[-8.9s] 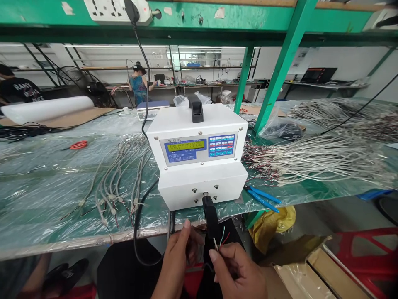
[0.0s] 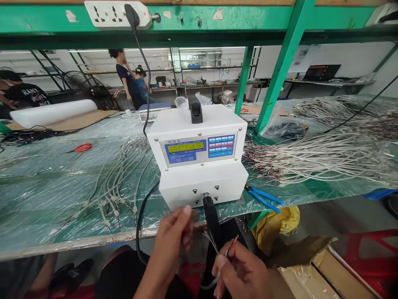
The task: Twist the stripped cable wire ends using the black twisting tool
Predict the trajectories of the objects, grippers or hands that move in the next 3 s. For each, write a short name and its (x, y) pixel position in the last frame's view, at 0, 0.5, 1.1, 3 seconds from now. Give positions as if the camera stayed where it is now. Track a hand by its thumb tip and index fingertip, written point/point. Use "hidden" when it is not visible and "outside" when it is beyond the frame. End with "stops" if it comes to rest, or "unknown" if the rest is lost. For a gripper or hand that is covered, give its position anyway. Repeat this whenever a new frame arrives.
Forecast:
left hand: (189, 205)/(189, 220) (213, 203)/(203, 218) (208, 201)/(201, 222) (215, 195)/(204, 214)

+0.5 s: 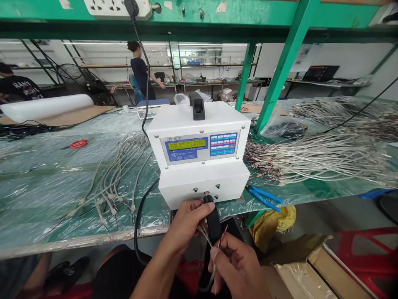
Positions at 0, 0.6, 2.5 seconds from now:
left hand: (214, 202)/(203, 218) (209, 200)/(201, 222) (217, 194)/(205, 213)
right hand: (209, 247)/(215, 262) (215, 239)/(219, 253) unknown

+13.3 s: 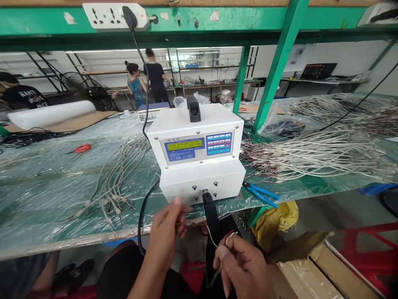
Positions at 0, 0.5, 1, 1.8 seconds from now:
grey cable with stripped colored wire ends: (221, 251) (218, 239) (218, 237) (217, 241)
left hand: (185, 201)/(186, 217) (214, 195)/(205, 212) (212, 195)/(204, 213) (169, 220)/(182, 230)
right hand: (216, 244)/(221, 266) (214, 232)/(217, 255) (214, 230)/(216, 253) (211, 241)/(214, 250)

